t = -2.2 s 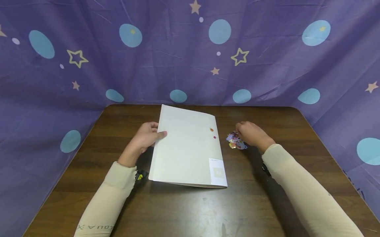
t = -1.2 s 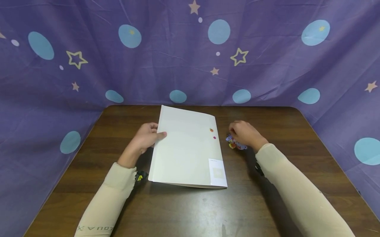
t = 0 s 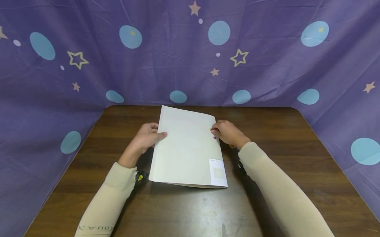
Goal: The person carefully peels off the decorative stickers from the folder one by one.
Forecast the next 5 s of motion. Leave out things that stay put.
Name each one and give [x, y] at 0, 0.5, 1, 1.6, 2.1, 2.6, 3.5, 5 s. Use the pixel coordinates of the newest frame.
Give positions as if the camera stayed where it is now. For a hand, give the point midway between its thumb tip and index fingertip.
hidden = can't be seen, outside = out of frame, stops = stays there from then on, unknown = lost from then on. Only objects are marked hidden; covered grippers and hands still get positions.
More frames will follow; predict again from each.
right hand: [207, 131] [207, 132] [208, 131] [222, 132] [229, 134] [230, 135] [214, 138] [210, 137]

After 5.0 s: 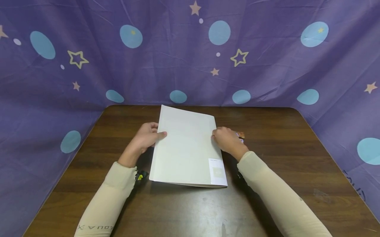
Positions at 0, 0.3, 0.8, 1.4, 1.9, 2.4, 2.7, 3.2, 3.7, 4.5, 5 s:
left hand: [161, 131] [160, 131] [160, 130] [160, 130] [160, 130] [160, 131] [159, 132] [158, 133] [156, 137] [157, 142] [157, 144]
right hand: [210, 137] [210, 137] [212, 136] [226, 136] [232, 136] [234, 137] [232, 136] [215, 139] [207, 144] [205, 145] [205, 147]

